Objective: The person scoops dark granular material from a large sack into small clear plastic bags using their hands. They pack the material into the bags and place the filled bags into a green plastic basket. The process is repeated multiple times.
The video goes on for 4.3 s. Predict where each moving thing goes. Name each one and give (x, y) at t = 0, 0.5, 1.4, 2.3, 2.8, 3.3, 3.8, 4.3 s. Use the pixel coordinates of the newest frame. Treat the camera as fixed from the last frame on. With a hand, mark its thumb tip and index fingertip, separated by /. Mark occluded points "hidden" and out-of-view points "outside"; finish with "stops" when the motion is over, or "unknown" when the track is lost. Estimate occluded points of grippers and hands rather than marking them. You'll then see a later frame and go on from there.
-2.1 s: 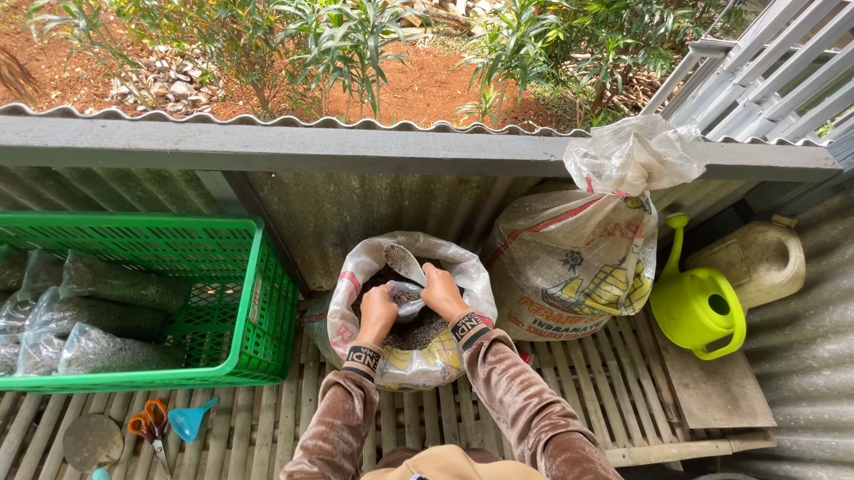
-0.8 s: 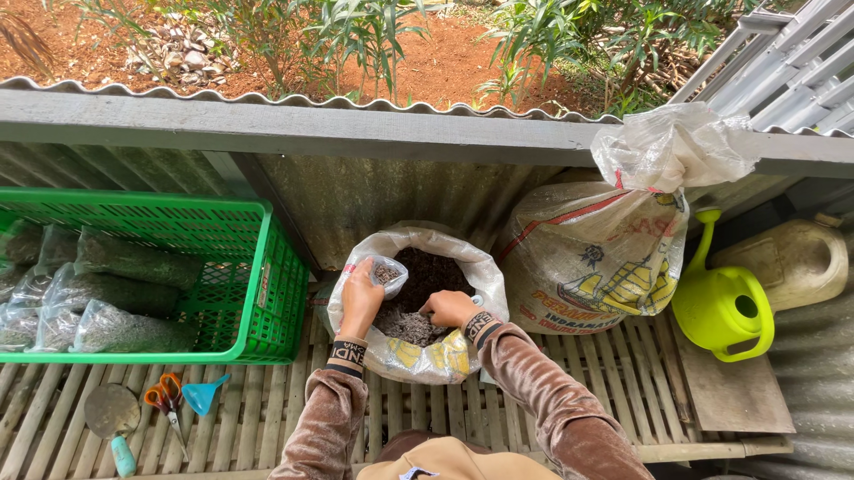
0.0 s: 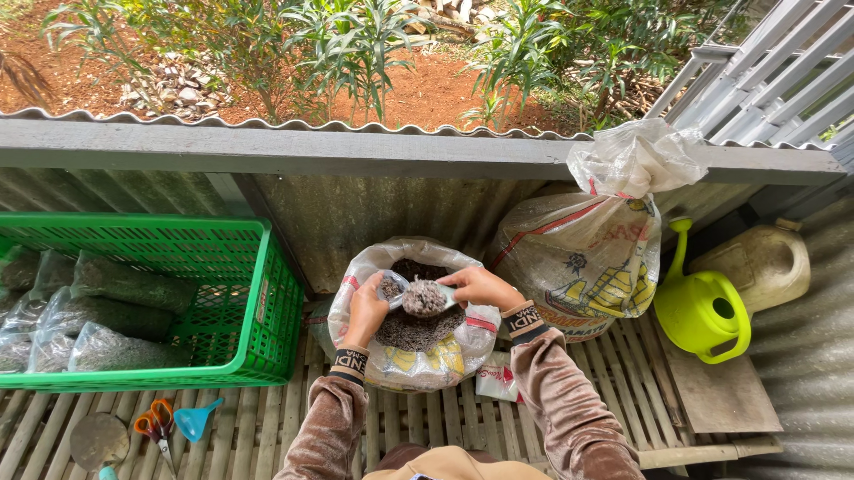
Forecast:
pale plastic scoop: (428, 299) (435, 293) (446, 283) (404, 327) (391, 335) (422, 306) (419, 290) (425, 285)
small clear plastic bag: (392, 289) (414, 310) (412, 316) (372, 283) (372, 287) (386, 284) (417, 307) (416, 309)
left hand: (378, 298)/(381, 269) (406, 307)/(414, 281) (414, 301)/(410, 280) (362, 289)/(356, 260) (360, 290)/(356, 263) (375, 292)/(375, 260) (408, 307)/(409, 279) (405, 309)/(405, 280)
right hand: (457, 296)/(435, 283) (415, 281)/(419, 281) (418, 295)/(419, 296) (422, 324)/(409, 322) (403, 332)/(389, 328) (448, 301)/(431, 293) (434, 282)/(435, 284) (443, 274)/(445, 275)

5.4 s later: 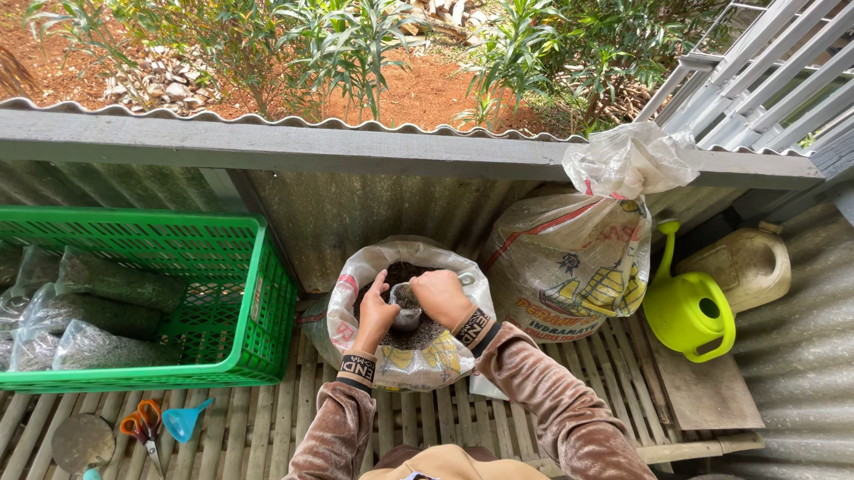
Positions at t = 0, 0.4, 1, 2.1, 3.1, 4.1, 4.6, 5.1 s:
pale plastic scoop: (406, 293) (410, 288) (426, 276) (411, 260) (408, 259) hidden hidden hidden
small clear plastic bag: (406, 311) (403, 311) (400, 308) (410, 304) (408, 302) (413, 269) (416, 289) (401, 294)
left hand: (393, 307)/(382, 269) (394, 309)/(385, 274) (388, 308)/(391, 293) (394, 294)/(392, 284) (392, 287)/(404, 277) (394, 259)/(406, 240) (400, 270)/(416, 249) (370, 259)/(373, 246)
right hand: (422, 289)/(423, 290) (431, 287)/(424, 282) (453, 285)/(450, 280) (423, 292)/(424, 272) (426, 285)/(425, 275) (436, 307)/(425, 288) (447, 293)/(437, 264) (402, 274)/(412, 271)

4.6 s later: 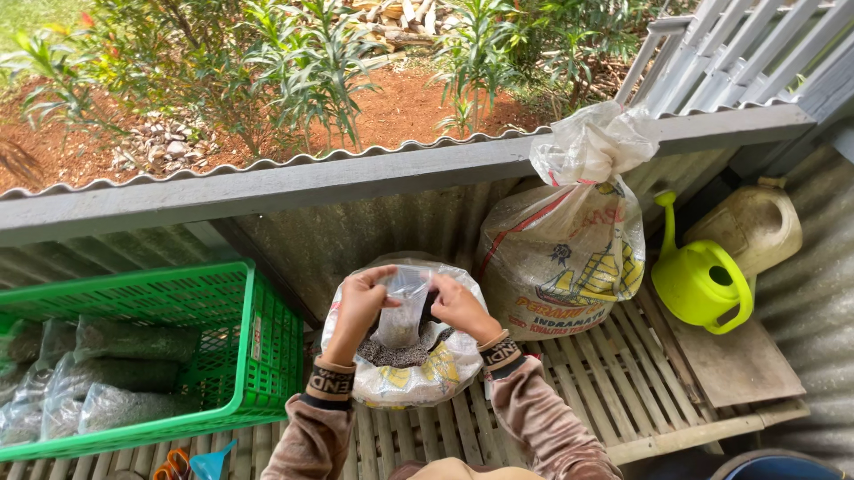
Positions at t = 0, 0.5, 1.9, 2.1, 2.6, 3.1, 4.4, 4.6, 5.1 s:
small clear plastic bag: (403, 305) (387, 312) (410, 297) (410, 298) (405, 274) (399, 292) (390, 290) (396, 294) (379, 276)
left hand: (382, 289)/(396, 265) (354, 282)/(355, 269) (362, 291)/(364, 284) (358, 273)/(361, 272) (357, 251)/(361, 250) (392, 260)/(390, 269) (374, 289)/(368, 294) (377, 295)/(382, 294) (361, 277)/(365, 252)
right hand: (435, 304)/(422, 277) (383, 292)/(393, 288) (411, 280)/(415, 274) (413, 276)/(417, 272) (406, 259)/(412, 257) (397, 270)/(394, 268) (396, 267)/(393, 270) (396, 269)/(393, 275) (449, 329)/(451, 328)

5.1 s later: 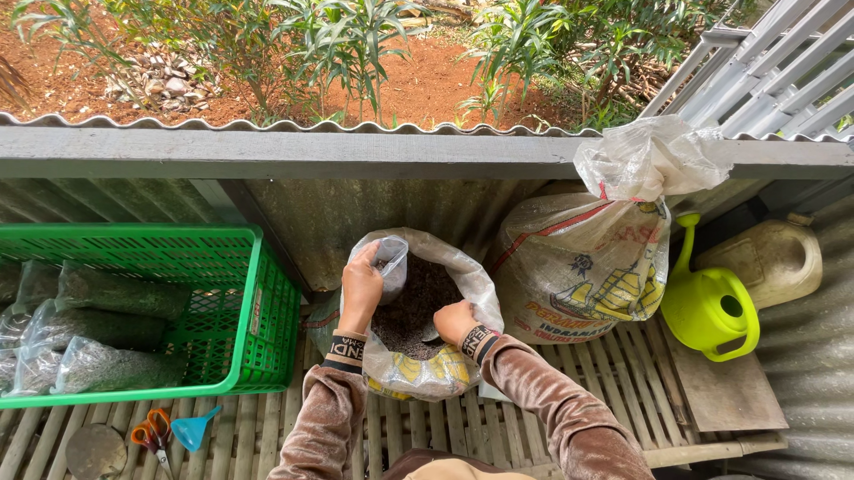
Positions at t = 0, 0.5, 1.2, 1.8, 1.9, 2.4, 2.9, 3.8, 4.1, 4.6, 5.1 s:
pale plastic scoop: (430, 332) (427, 284) (411, 312) (418, 306) (416, 297) (410, 331) (406, 347) (404, 330) (426, 319) (422, 288) (432, 256)
small clear plastic bag: (390, 268) (375, 267) (377, 265) (372, 272) (372, 269) (377, 274) (385, 281) (388, 284) (395, 290) (400, 304) (393, 308)
left hand: (370, 267)/(377, 241) (353, 265)/(358, 238) (353, 264)/(362, 237) (348, 268)/(356, 243) (349, 267)/(356, 242) (357, 270)/(364, 245) (364, 280)/(372, 255) (368, 289)/(374, 258) (376, 294)/(385, 261) (397, 301)/(400, 267) (408, 293)/(402, 271)
right hand: (450, 326)/(452, 324) (436, 296)/(436, 298) (424, 308)/(418, 308) (438, 298)/(440, 300) (432, 292)/(434, 294) (423, 325)/(420, 321) (417, 341)/(411, 336) (427, 321)/(422, 316) (455, 311)/(449, 303) (449, 282)/(445, 277) (414, 281)/(415, 278)

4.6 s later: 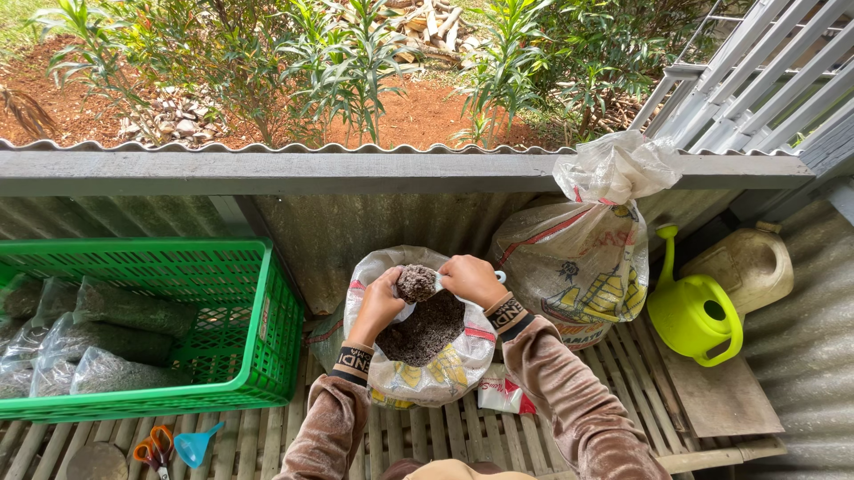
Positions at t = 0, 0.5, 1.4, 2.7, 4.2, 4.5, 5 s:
pale plastic scoop: (420, 283) (430, 253) (417, 323) (429, 278) (445, 303) (429, 334) (407, 351)
small clear plastic bag: (400, 301) (394, 304) (377, 282) (399, 292) (392, 286) (383, 284) (383, 283)
left hand: (398, 298)/(401, 268) (408, 290)/(403, 270) (364, 285)/(367, 254) (389, 291)/(397, 260) (381, 278)/(386, 250) (365, 279)/(370, 250) (365, 279)/(370, 250)
right hand: (446, 279)/(442, 277) (413, 280)/(414, 277) (427, 313)/(430, 316) (457, 274)/(455, 269) (461, 293)/(461, 296) (437, 314)/(438, 317) (425, 349)/(424, 346)

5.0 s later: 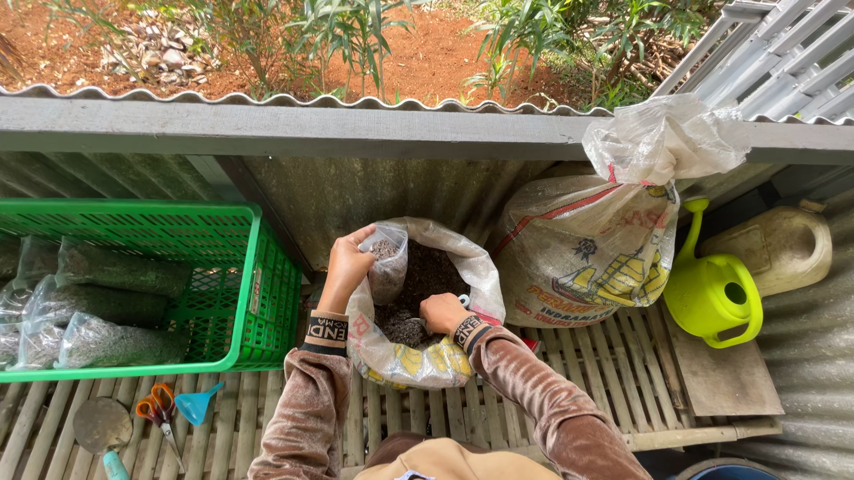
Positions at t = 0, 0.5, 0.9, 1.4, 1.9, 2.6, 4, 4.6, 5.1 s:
pale plastic scoop: (410, 328) (400, 330) (415, 311) (431, 263) (402, 258) (408, 251) (398, 329) (398, 315) (430, 301)
small clear plastic bag: (386, 263) (390, 266) (392, 268) (400, 280) (395, 289) (397, 274) (385, 259) (384, 260) (395, 270)
left hand: (367, 258)/(373, 225) (372, 262)/(377, 227) (373, 265)/(377, 229) (393, 273)/(400, 238) (400, 270)/(406, 243) (382, 264)/(392, 231) (363, 256)/(369, 222) (363, 259)/(367, 227) (377, 271)/(387, 236)
right hand: (429, 328)/(428, 323) (410, 332)/(409, 330) (440, 306)/(437, 304) (461, 262)/(459, 256) (424, 261)/(427, 262) (424, 252)/(426, 254) (408, 329)/(395, 327) (418, 310)/(406, 307) (464, 295)/(453, 291)

